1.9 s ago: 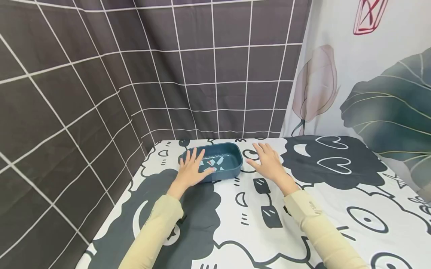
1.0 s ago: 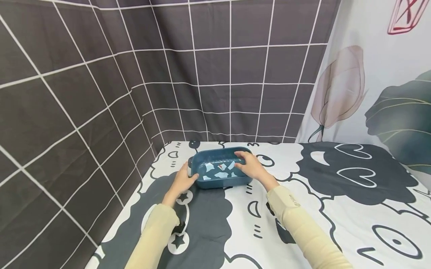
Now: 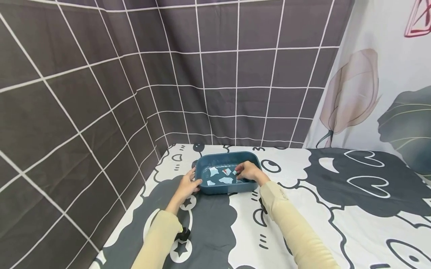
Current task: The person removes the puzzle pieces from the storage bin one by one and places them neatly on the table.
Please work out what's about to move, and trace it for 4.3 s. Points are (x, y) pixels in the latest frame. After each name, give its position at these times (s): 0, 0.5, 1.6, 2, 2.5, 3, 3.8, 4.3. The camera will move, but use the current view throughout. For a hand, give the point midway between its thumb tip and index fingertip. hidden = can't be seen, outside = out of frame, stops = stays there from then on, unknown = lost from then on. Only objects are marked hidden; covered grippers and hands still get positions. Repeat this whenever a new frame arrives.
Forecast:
light blue puzzle piece: (239, 180) (239, 180) (238, 180) (236, 177) (234, 172) (240, 163) (276, 171) (272, 186)
right hand: (239, 175) (241, 180) (242, 179) (241, 178) (236, 174) (243, 165) (279, 176) (275, 190)

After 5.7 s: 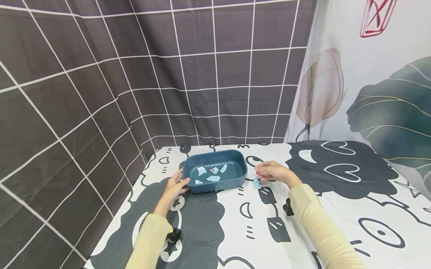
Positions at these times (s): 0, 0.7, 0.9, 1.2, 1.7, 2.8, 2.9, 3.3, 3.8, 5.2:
light blue puzzle piece: (213, 179) (213, 179) (213, 179) (213, 179) (213, 179) (212, 181) (212, 181) (209, 176) (211, 176) (254, 164)
right hand: (258, 170) (235, 162) (228, 164) (221, 167) (216, 174) (218, 180) (217, 181) (214, 178) (215, 173) (262, 160)

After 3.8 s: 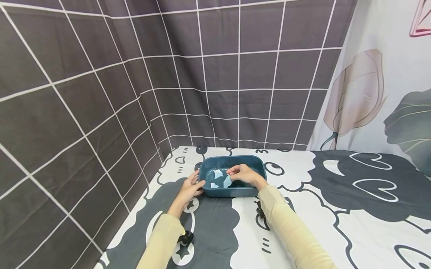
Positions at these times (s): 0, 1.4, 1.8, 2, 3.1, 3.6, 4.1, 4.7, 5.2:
light blue puzzle piece: (228, 181) (274, 172) (285, 181) (288, 186) (288, 194) stops
right hand: (231, 177) (282, 167) (292, 177) (295, 181) (296, 188) (291, 181) (272, 168) (241, 173) (226, 178)

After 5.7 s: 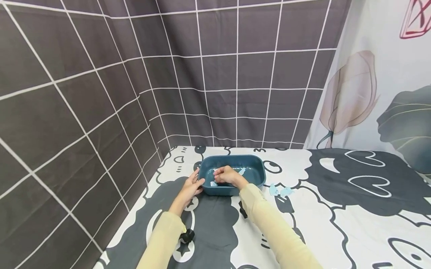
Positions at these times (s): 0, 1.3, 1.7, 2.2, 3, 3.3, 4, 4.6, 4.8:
light blue puzzle piece: (213, 184) (213, 184) (214, 184) (214, 183) (213, 177) (217, 174) (236, 166) (272, 166) (285, 170)
right hand: (217, 179) (217, 183) (216, 185) (217, 183) (216, 178) (220, 175) (240, 168) (278, 165) (289, 169)

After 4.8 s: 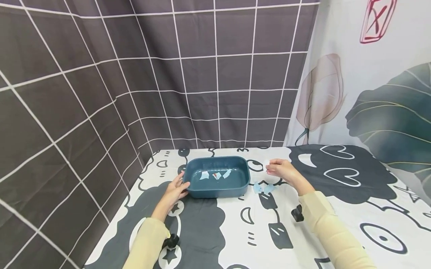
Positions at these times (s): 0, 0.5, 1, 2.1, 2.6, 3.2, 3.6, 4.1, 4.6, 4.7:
light blue puzzle piece: (267, 167) (276, 176) (280, 183) (281, 186) stops
right hand: (270, 166) (280, 177) (285, 185) (286, 184) (279, 176) (251, 165) (231, 162) (229, 168) (233, 173) (233, 174)

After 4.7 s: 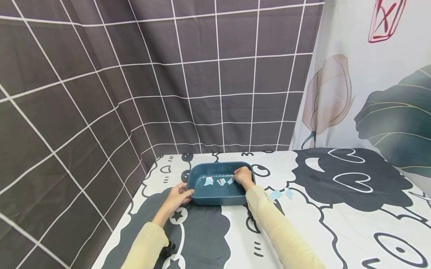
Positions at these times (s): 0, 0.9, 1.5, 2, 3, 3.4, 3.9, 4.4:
light blue puzzle piece: (231, 181) (231, 183) (230, 182) (228, 177) (256, 172) (282, 175) (299, 184) (305, 191)
right hand: (237, 179) (236, 183) (236, 181) (233, 175) (262, 167) (285, 171) (304, 181) (309, 189)

